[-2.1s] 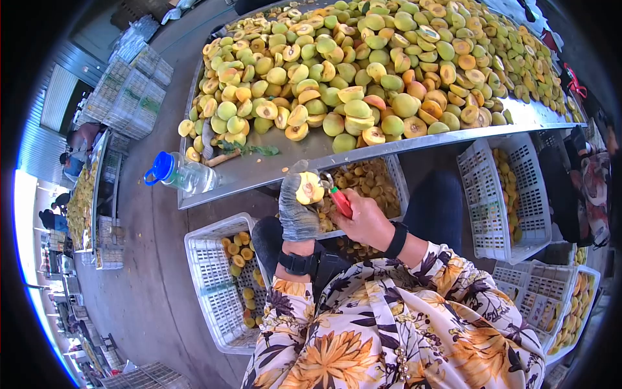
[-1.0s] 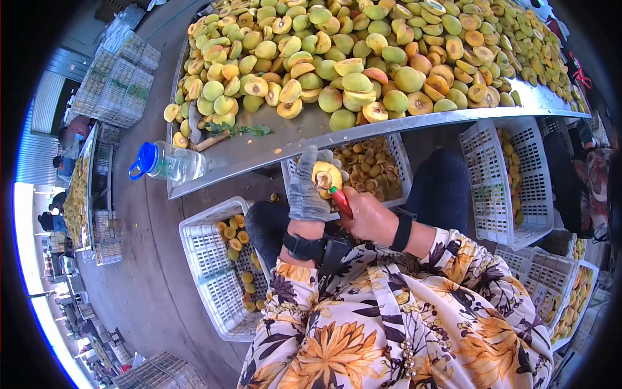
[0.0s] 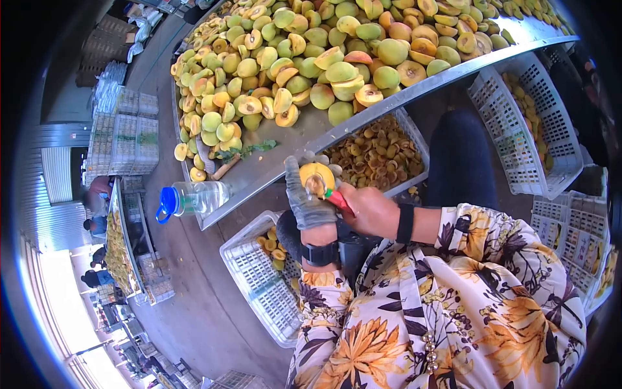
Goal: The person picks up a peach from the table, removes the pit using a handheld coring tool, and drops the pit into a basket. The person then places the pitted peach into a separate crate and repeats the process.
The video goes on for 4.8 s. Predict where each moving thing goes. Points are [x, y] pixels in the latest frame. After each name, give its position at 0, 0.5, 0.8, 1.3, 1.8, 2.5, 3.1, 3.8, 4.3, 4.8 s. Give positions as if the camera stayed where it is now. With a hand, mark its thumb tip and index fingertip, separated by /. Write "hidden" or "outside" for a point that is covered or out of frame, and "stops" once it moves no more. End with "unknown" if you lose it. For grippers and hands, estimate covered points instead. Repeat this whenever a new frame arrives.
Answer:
red-handled coring tool: [336, 198] [348, 188] [353, 197] [348, 200] [344, 202] [339, 198] [339, 204] [365, 171] [387, 155] [348, 128]
yellow peach half: [317, 180] [327, 177] [335, 183] [332, 183] [328, 183] [319, 179] [324, 182] hidden hidden hidden
yellow peach half: [249, 106] [249, 106] [249, 106] [249, 106] [249, 106] [249, 106] [249, 106] [249, 106] [265, 105] [322, 144]
left hand: [290, 163]/[314, 159] [293, 165]/[316, 157] [305, 161]/[329, 161] [309, 152]/[331, 160] [309, 157]/[330, 165] [286, 163]/[313, 162] [291, 161]/[328, 163] [251, 223]/[239, 222] [299, 115]/[268, 102] [324, 168]/[283, 126]
right hand: [346, 211]/[345, 196] [353, 204]/[354, 190] [361, 211]/[358, 199] [356, 215]/[353, 205] [350, 220]/[348, 209] [345, 210]/[343, 202] [350, 231]/[346, 228] [367, 185]/[371, 170] [381, 176]/[381, 154] [332, 143]/[331, 139]

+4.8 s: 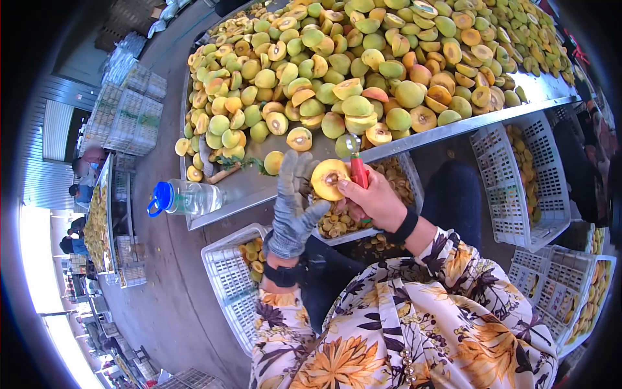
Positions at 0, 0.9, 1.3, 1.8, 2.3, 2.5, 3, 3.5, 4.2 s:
red-handled coring tool: [358, 168] [354, 220] [352, 224] [350, 233] [341, 236] [356, 217] [364, 212] [366, 208] [344, 215]
yellow peach half: [330, 180] [344, 199] [335, 210] [340, 216] [333, 215] [290, 218] hidden hidden hidden
yellow peach half: [275, 162] [275, 162] [275, 162] [275, 162] [275, 162] [275, 162] [275, 162] [236, 188] [317, 213]
brown peach pit: [331, 179] [343, 200] [335, 210] [337, 217] [328, 216] [342, 196] hidden hidden hidden
left hand: [329, 205]/[296, 155] [327, 188]/[332, 176] [320, 192]/[334, 186] [333, 193]/[341, 195] [318, 193]/[333, 193] [269, 205]/[284, 200] [264, 181]/[251, 169] [249, 171]/[255, 159] [304, 193]/[314, 181]
right hand: [340, 181]/[338, 175] [352, 236]/[356, 226] [354, 239]/[354, 231] [351, 253]/[349, 250] [342, 258]/[334, 256] [353, 242]/[347, 239] [365, 229]/[368, 213] [363, 220]/[367, 211] [343, 229]/[351, 224]

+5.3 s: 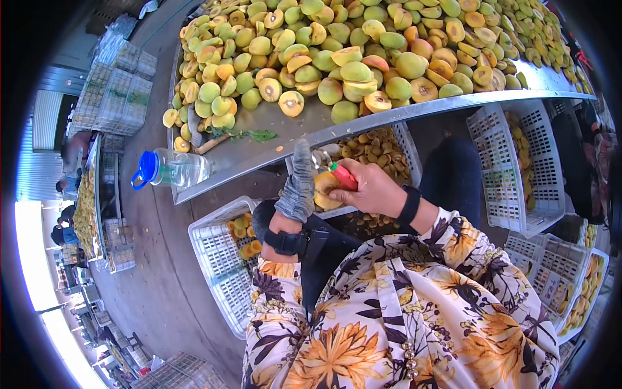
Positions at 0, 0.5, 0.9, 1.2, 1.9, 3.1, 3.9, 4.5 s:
red-handled coring tool: [341, 174] [337, 185] [345, 195] [344, 201] [345, 210] [354, 181] [398, 169] [343, 161]
yellow peach half: [328, 191] [315, 172] [327, 179] [324, 186] [325, 197] [264, 201] hidden hidden
yellow peach half: [292, 103] [292, 103] [292, 103] [292, 103] [292, 103] [292, 103] [294, 101] [323, 165]
left hand: [296, 146]/[325, 149] [288, 154]/[307, 148] [295, 152]/[315, 149] [311, 154]/[332, 163] [314, 172]/[338, 172] [238, 185]/[259, 182] [302, 113]/[295, 94] [289, 154]/[311, 146]
right hand: [333, 191]/[340, 169] [332, 198]/[340, 189] [347, 204]/[350, 198] [346, 214]/[347, 209] [348, 228]/[345, 223] [359, 199]/[358, 192] [385, 182]/[387, 172] [328, 173]/[334, 147]

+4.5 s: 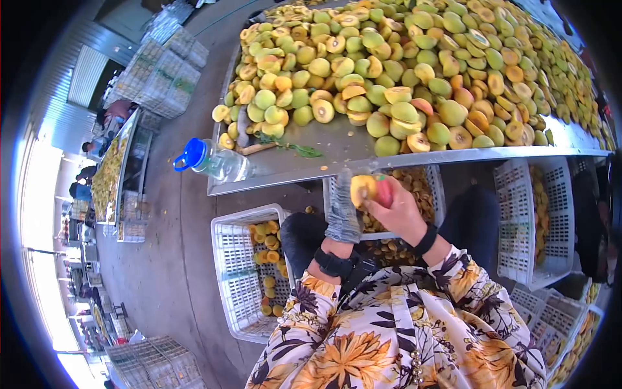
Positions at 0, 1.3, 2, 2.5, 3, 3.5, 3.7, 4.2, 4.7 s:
red-handled coring tool: [383, 191] [369, 215] [392, 191] [370, 206] [376, 216] [388, 194] [391, 192] [390, 189] [373, 227]
yellow peach half: [363, 191] [350, 196] [368, 201] [349, 190] [366, 195] [374, 195] [380, 207] [366, 199] [369, 202]
left hand: [334, 175]/[354, 171] [332, 171]/[352, 177] [335, 165]/[369, 165] [320, 169]/[349, 169] [341, 169]/[359, 171] [367, 185]/[372, 175] [374, 187]/[379, 186] [352, 180]/[366, 182] [351, 179]/[358, 177]
right hand: [368, 199]/[377, 177] [370, 226]/[374, 218] [374, 201]/[380, 192] [363, 218]/[372, 210] [375, 226]/[378, 216] [380, 204]/[386, 196] [381, 204]/[388, 199] [373, 199]/[384, 185] [370, 232]/[371, 225]

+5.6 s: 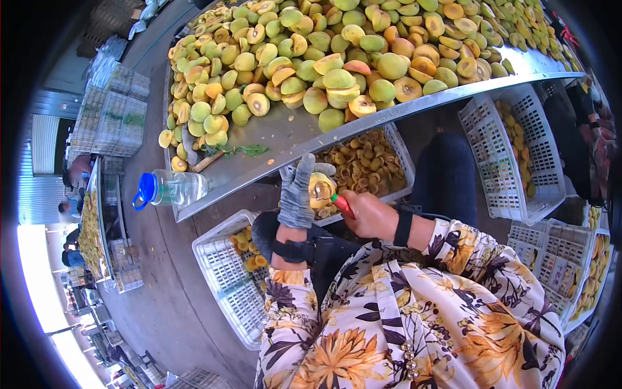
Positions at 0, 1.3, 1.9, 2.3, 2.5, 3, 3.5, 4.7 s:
red-handled coring tool: [341, 204] [342, 184] [341, 192] [342, 202] [338, 200] [347, 168] [330, 194] [335, 206]
yellow peach half: [321, 190] [307, 188] [322, 183] [327, 195] [322, 194] [322, 182] [309, 183] [323, 187]
brown peach pit: hidden [306, 187] [321, 181] [324, 195] [320, 193] [315, 187] [311, 180] [319, 190]
left hand: [303, 157]/[324, 167] [274, 167]/[307, 165] [285, 169]/[312, 161] [312, 170]/[319, 167] [307, 169]/[317, 167] [272, 166]/[315, 149] [276, 171]/[299, 162] [309, 160]/[317, 164]
right hand: [345, 215]/[346, 206] [341, 197]/[347, 183] [352, 204]/[351, 193] [355, 214]/[354, 205] [349, 211]/[350, 200] [327, 184]/[336, 174] [331, 204]/[336, 194] [338, 219]/[339, 211]

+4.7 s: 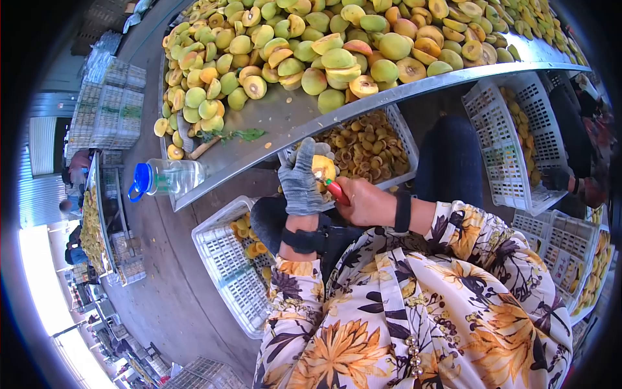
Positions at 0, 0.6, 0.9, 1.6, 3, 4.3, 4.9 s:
red-handled coring tool: [335, 191] [336, 186] [357, 173] [395, 169] [345, 163] [340, 177] [331, 177]
yellow peach half: [323, 170] [310, 166] [240, 210] hidden hidden hidden hidden
green-yellow peach half: [314, 81] [314, 81] [314, 81] [310, 81] [315, 142] [321, 157] [313, 160]
left hand: [307, 143]/[316, 146] [285, 143]/[303, 145] [215, 192]/[225, 187] [316, 79]/[307, 71] [283, 134]/[306, 120] [299, 130]/[315, 136] [279, 131]/[311, 139]
right hand: [339, 205]/[340, 196] [334, 207]/[328, 209] [364, 187]/[363, 177] [395, 184]/[391, 163] [340, 179]/[347, 164] [344, 191]/[345, 180] [338, 191]/[334, 179]

